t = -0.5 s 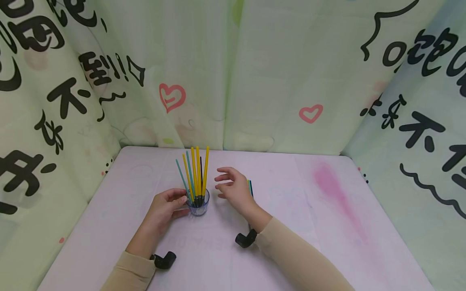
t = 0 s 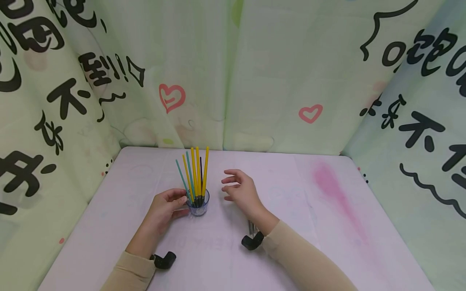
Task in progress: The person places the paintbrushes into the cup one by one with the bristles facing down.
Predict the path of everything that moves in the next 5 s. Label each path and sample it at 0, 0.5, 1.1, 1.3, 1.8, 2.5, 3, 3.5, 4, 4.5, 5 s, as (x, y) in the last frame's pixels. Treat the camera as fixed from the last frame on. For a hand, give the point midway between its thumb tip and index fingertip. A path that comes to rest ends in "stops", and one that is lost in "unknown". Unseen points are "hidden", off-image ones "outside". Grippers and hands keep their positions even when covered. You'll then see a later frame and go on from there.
right hand: (230, 178) (238, 178) (245, 180) (248, 181) (255, 184) (260, 190) (259, 192) (260, 192) (260, 192) (260, 191) (256, 187)

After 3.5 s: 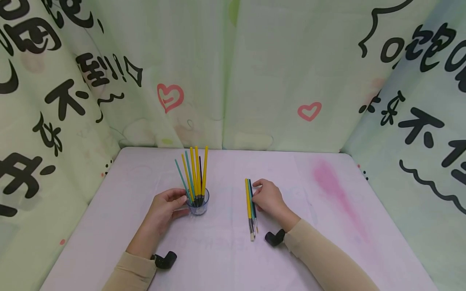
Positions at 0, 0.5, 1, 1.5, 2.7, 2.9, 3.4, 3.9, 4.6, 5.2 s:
thin dark paintbrush: (254, 206) (255, 206) (257, 204) (252, 202) (243, 187) (241, 186) (239, 180) (231, 174) (217, 174) (210, 181)
right hand: (260, 190) (260, 191) (259, 190) (255, 186) (251, 173) (249, 171) (249, 165) (242, 162) (228, 162) (220, 168)

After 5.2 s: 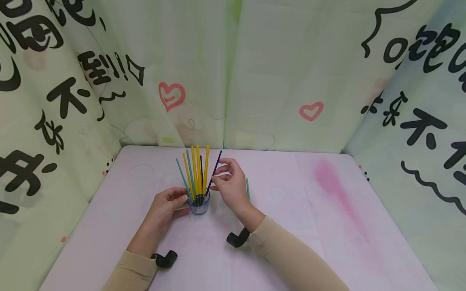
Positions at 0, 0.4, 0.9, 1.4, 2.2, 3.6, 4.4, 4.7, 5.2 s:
teal paintbrush: (248, 194) (248, 194) (248, 194) (248, 194) (248, 194) (248, 194) (248, 194) (249, 206) (251, 207)
right hand: (221, 168) (221, 171) (227, 173) (233, 176) (246, 178) (256, 188) stops

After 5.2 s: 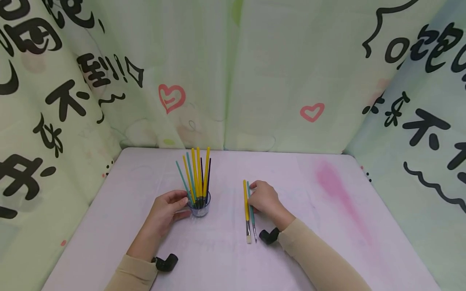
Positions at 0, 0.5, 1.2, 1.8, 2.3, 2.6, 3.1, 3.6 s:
teal paintbrush: (252, 212) (253, 210) (252, 205) (247, 192) (239, 186) (234, 184) (227, 175) (219, 177)
right hand: (257, 194) (257, 193) (257, 187) (256, 174) (251, 169) (247, 166) (241, 161) (231, 163)

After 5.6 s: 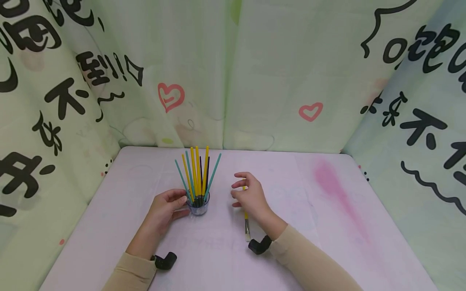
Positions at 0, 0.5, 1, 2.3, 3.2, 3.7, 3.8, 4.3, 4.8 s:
yellow flat paintbrush: (246, 216) (246, 216) (246, 216) (246, 210) (248, 210) (250, 208) (250, 207) (248, 198) (242, 188)
right hand: (239, 181) (248, 182) (252, 184) (250, 190) (251, 191) (253, 189) (255, 187) (256, 177) (256, 168)

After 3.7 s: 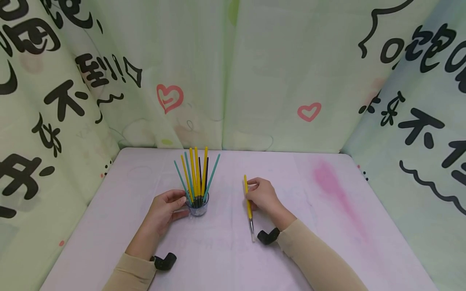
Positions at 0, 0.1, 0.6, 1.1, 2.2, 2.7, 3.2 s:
yellow flat paintbrush: (249, 209) (249, 207) (247, 198) (240, 188) (226, 174) (217, 179) (213, 184)
right hand: (253, 189) (254, 187) (255, 177) (255, 168) (242, 160) (232, 166) (226, 172)

